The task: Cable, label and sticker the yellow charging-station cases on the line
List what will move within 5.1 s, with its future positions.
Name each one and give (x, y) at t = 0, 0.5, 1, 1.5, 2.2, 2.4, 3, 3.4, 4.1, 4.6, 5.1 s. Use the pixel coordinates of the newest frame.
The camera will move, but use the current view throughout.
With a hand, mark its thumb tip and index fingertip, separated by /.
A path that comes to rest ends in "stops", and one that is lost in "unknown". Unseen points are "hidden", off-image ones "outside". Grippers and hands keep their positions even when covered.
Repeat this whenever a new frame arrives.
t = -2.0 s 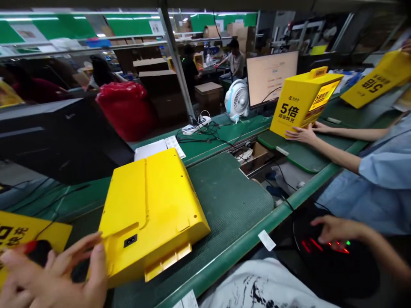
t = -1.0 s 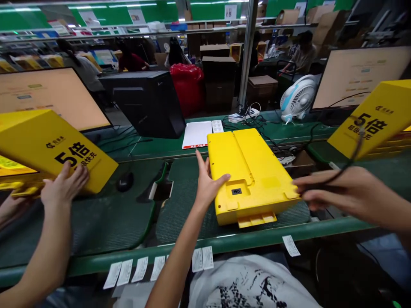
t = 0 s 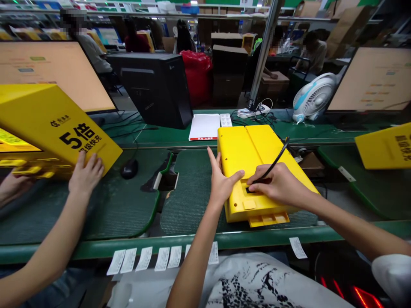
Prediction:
yellow charging-station case: (262, 173) (253, 169) (250, 169) (252, 171) (249, 171) (250, 170) (250, 171) (251, 170) (253, 171) stops
small white printed label: (298, 248) (298, 248) (304, 241) (294, 175) (291, 179) (290, 178) (290, 179) stops
left hand: (246, 171)/(207, 149) (247, 170)/(209, 147) (248, 169)/(213, 145) stops
right hand: (251, 188)/(248, 187) (343, 209)/(346, 204) (309, 245)/(308, 244) (294, 177)/(295, 177) (290, 178)/(289, 179) (289, 178)/(289, 179) (289, 179)/(291, 180) (289, 180)/(292, 180) (285, 180)/(295, 180) (292, 182)/(301, 182) (300, 179)/(306, 180)

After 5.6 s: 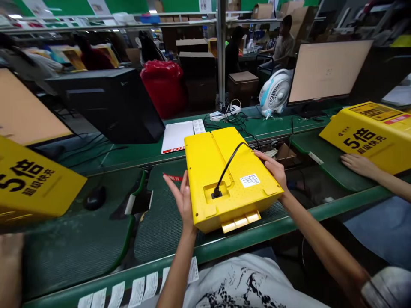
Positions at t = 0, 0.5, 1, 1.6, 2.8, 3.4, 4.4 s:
yellow charging-station case: (230, 178) (232, 181) (235, 184) (230, 191) stops
red sticker strip: (173, 178) (167, 168) (161, 159) (163, 163) (211, 158) (214, 168) (214, 168)

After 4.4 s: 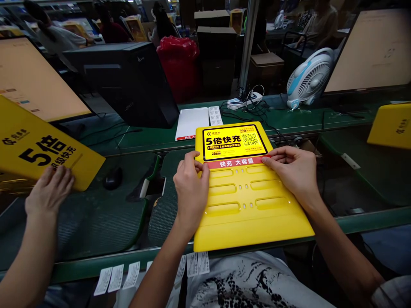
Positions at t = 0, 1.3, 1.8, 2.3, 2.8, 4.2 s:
yellow charging-station case: (245, 187) (245, 187) (245, 187) (245, 187) (245, 187) (218, 162)
red sticker strip: (236, 162) (237, 163) (238, 162) (237, 163) (237, 163) (231, 171)
right hand: (261, 157)/(267, 156) (264, 159)/(267, 157) (263, 158)/(268, 156) (264, 159)/(267, 157) (264, 158)/(268, 154) (274, 182)/(266, 140)

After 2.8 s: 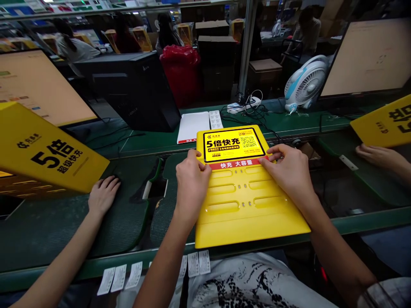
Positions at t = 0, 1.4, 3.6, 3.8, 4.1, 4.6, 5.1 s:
yellow charging-station case: (245, 187) (225, 162) (325, 132) stops
black power cable: hidden hidden hidden (274, 137) (293, 153) (297, 180) (297, 180)
red sticker strip: (236, 163) (230, 171) hidden hidden hidden hidden hidden
white sticker backing sheet: hidden hidden (190, 124) (190, 123) (191, 125) (190, 125) (202, 192)
red sticker strip: hidden hidden (195, 137) (193, 136) (191, 135) (186, 132) (197, 212)
right hand: (262, 159)/(266, 155) (271, 181)/(264, 142) unknown

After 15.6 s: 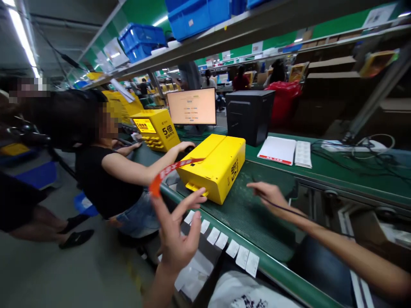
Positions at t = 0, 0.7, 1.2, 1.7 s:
black power cable: (295, 214) (360, 249) (406, 191) (406, 199)
red sticker strip: (172, 169) (180, 154) hidden hidden
yellow charging-station case: (214, 166) (214, 166) (374, 203) (388, 211)
left hand: (200, 217)/(156, 195) (222, 170)/(197, 147) (336, 210)/(293, 163) (346, 215)/(300, 167)
right hand: (258, 187)/(249, 186) (320, 222)/(307, 212) (368, 202)/(352, 202) (360, 217)/(347, 220)

